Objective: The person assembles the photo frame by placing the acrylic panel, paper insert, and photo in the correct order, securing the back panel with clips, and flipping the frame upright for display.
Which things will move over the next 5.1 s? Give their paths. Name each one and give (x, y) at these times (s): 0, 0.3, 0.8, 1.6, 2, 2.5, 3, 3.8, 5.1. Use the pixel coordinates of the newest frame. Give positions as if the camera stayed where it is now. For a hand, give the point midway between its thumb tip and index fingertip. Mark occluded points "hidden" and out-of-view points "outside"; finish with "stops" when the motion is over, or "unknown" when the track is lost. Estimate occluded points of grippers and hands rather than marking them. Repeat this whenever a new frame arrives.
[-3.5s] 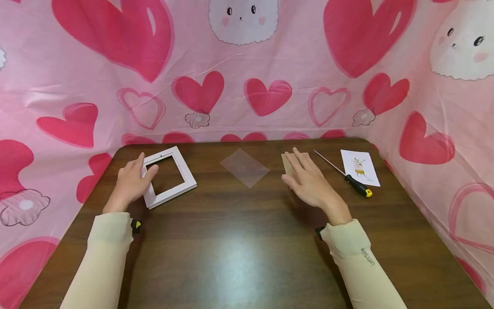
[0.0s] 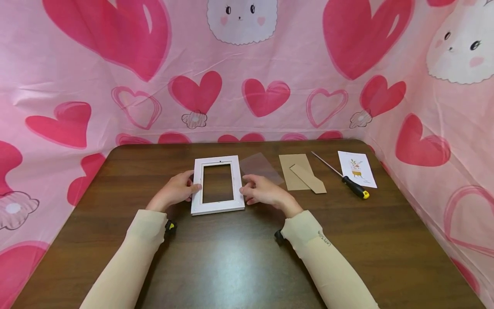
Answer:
white picture frame: (218, 184) (224, 184) (231, 185) (238, 186) (237, 186) (235, 186) (233, 186) (232, 185) (228, 184)
clear acrylic panel: (260, 171) (265, 173) (270, 175) (275, 173) stops
left hand: (196, 180) (203, 180) (211, 180) (218, 182) (217, 182) stops
right hand: (240, 186) (244, 186) (252, 187) (259, 189) (259, 190) (256, 189) (257, 187) (272, 166) (274, 167)

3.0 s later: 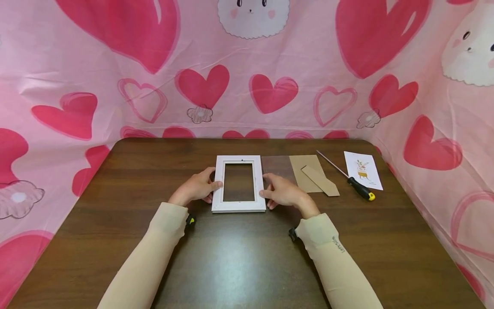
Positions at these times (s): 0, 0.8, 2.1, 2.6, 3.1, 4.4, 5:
right hand: (262, 185) (277, 164) (279, 165) (278, 163) (276, 163) (267, 175) (265, 171)

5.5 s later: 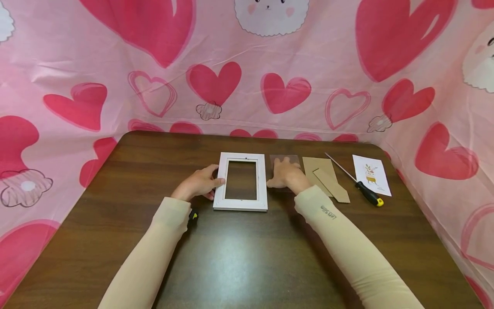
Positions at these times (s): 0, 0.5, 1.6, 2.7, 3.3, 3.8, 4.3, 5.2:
clear acrylic panel: (285, 173) (283, 175) (285, 164) (254, 159) (244, 168) (243, 172) (242, 175) (242, 179)
right hand: (274, 173) (276, 178) (287, 160) (263, 154) (254, 161) (254, 167) (251, 169) (251, 172)

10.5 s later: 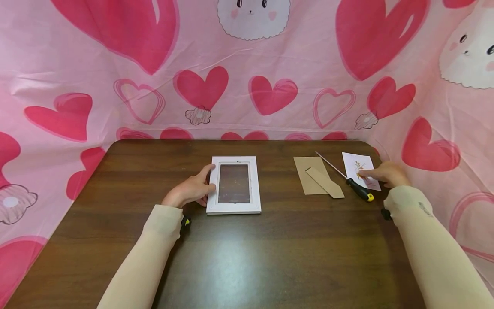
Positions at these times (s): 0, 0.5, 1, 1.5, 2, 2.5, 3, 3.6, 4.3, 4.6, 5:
photo with yellow illustration: (360, 171) (362, 171) (363, 170) (359, 160) (344, 142) (298, 147) (261, 161) (247, 173) (240, 175) (238, 177) (235, 179)
right hand: (373, 178) (371, 179) (372, 179) (374, 163) (354, 140) (306, 143) (266, 154) (243, 165) (231, 174) (229, 175) (226, 178)

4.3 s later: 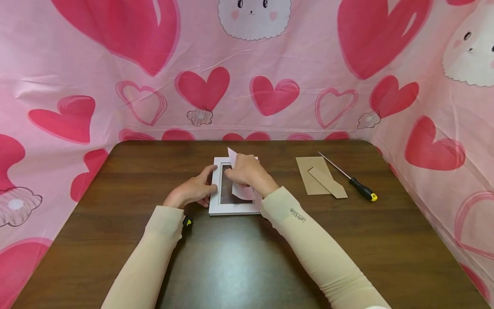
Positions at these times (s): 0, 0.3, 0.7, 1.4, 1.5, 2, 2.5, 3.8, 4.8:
right hand: (233, 175) (231, 175) (228, 179) (234, 176) (234, 177) (229, 182) (231, 191) (264, 167) (326, 169)

